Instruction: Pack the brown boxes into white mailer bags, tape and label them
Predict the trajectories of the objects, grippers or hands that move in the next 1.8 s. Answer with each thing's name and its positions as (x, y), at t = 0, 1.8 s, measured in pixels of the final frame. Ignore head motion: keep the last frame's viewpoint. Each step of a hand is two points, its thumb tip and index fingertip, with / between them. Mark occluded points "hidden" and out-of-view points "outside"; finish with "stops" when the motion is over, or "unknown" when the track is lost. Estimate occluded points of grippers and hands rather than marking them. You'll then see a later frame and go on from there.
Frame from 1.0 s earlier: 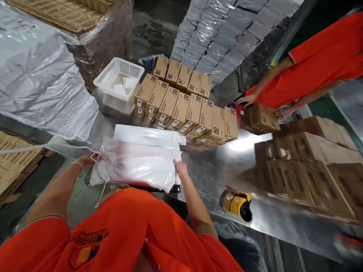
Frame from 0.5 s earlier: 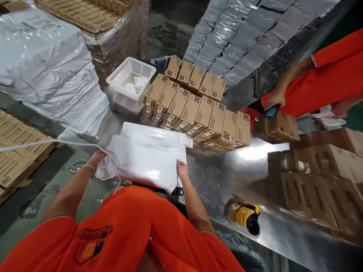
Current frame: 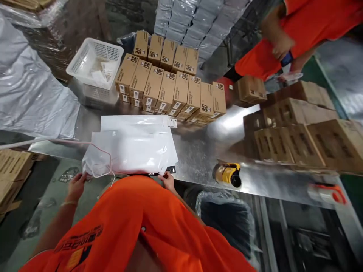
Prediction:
right hand: (157, 172)/(164, 175) (148, 138)/(148, 136)

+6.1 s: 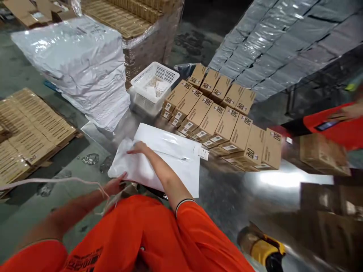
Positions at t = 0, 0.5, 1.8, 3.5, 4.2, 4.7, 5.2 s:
white mailer bag: (138, 166) (199, 172) (265, 228) (248, 228) (253, 230) (250, 224) (251, 227)
right hand: (127, 148)/(136, 147) (225, 170)/(226, 186) unknown

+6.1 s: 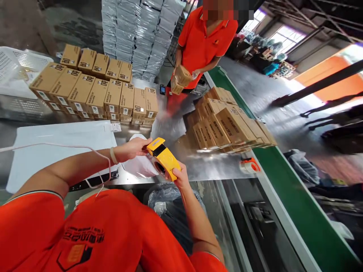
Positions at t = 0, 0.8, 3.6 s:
yellow tape dispenser: (163, 159) (165, 162) (154, 165)
left hand: (154, 137)/(155, 148) (157, 154)/(157, 152) (130, 156)/(145, 145)
right hand: (171, 168)/(166, 166) (172, 174)/(167, 170) (158, 170)/(158, 175)

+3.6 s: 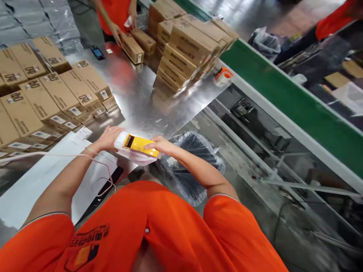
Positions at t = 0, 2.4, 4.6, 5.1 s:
white mailer bag: (133, 150) (132, 135) (143, 138) (130, 139)
yellow tape dispenser: (142, 146) (157, 150) (184, 146) (179, 144)
left hand: (119, 151)/(125, 132) (119, 137)/(132, 119) (129, 144)/(130, 125) (122, 147)/(119, 139)
right hand: (148, 147)/(151, 150) (161, 151)/(161, 152) (180, 148)/(181, 154) unknown

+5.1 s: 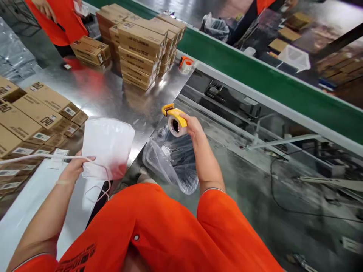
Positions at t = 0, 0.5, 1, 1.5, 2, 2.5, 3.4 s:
white mailer bag: (107, 148) (117, 154) stops
yellow tape dispenser: (155, 139) (144, 139) (128, 175) (131, 162) (148, 145) (146, 146) (144, 147)
left hand: (98, 158)/(95, 151) (110, 152)/(107, 155) (118, 163)/(117, 167) (118, 156)/(121, 158) (120, 148)/(118, 151) (127, 148)/(124, 146) (98, 158)/(96, 160)

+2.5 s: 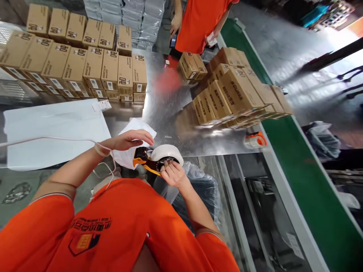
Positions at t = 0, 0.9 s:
left hand: (147, 147)/(147, 143) (121, 129)/(119, 129)
right hand: (159, 168)/(158, 173) (157, 164)/(163, 166)

